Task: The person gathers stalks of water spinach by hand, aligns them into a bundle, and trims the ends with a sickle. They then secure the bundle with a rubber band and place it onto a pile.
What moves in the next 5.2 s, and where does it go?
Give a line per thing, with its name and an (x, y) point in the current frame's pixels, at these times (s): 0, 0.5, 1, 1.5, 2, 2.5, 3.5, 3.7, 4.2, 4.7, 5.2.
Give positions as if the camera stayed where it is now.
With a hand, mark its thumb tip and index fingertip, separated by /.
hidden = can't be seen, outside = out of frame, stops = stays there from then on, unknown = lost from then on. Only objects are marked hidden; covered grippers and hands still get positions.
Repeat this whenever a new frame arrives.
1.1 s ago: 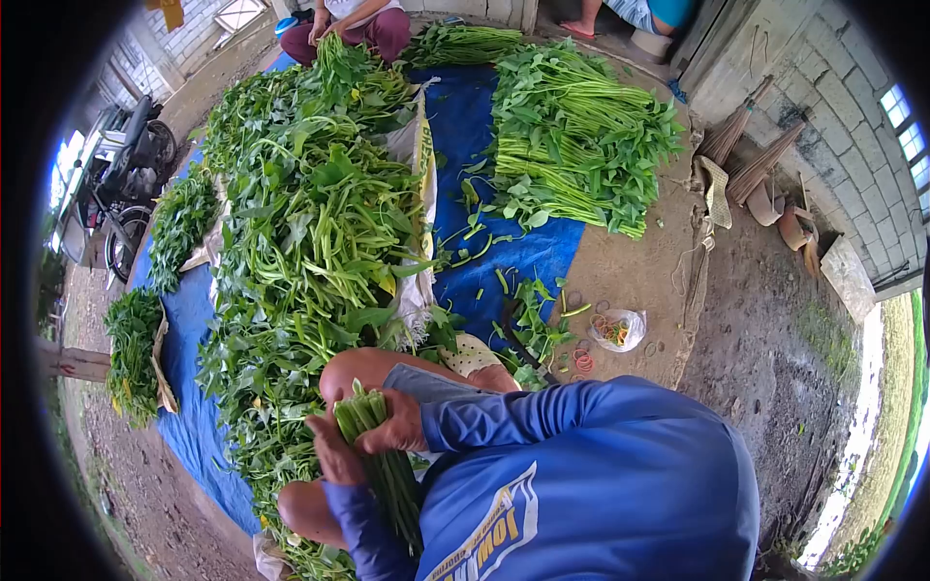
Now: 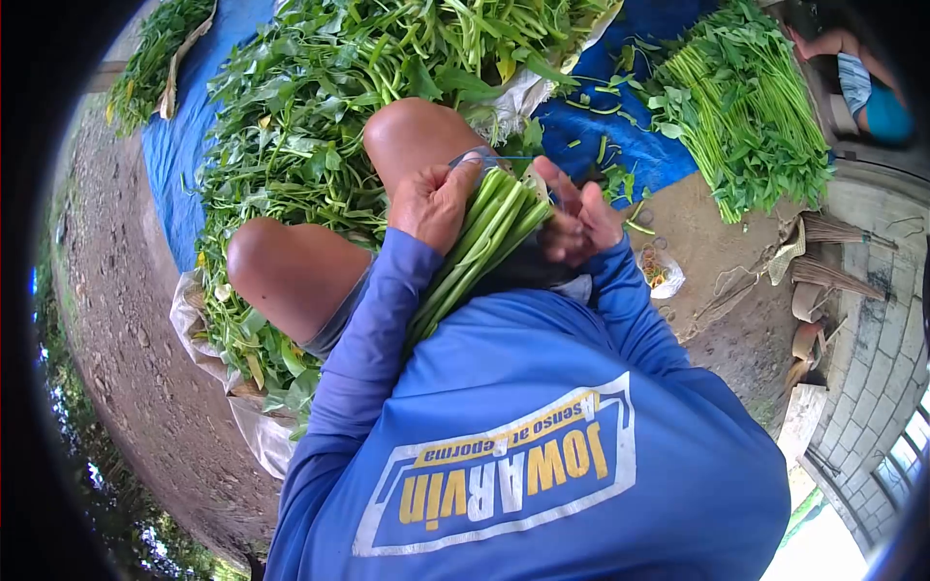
bundle of water spinach stalks: (468, 261) (478, 208) (426, 301) (331, 316) (176, 435) hidden hidden hidden hidden (387, 232) (336, 248)
blue rubber band: (503, 158) (460, 178) (398, 211) (324, 269) (73, 347) hidden hidden hidden (126, 245) (311, 265) (289, 275)
left hand: (468, 165)/(473, 191) (425, 255)/(421, 237) (341, 195)/(403, 227) (362, 316)/(354, 255) (126, 421)/(108, 270) unknown
right hand: (600, 180)/(540, 168) (385, 329)/(329, 303) (513, 138)/(490, 219) (404, 198)/(390, 194) unknown

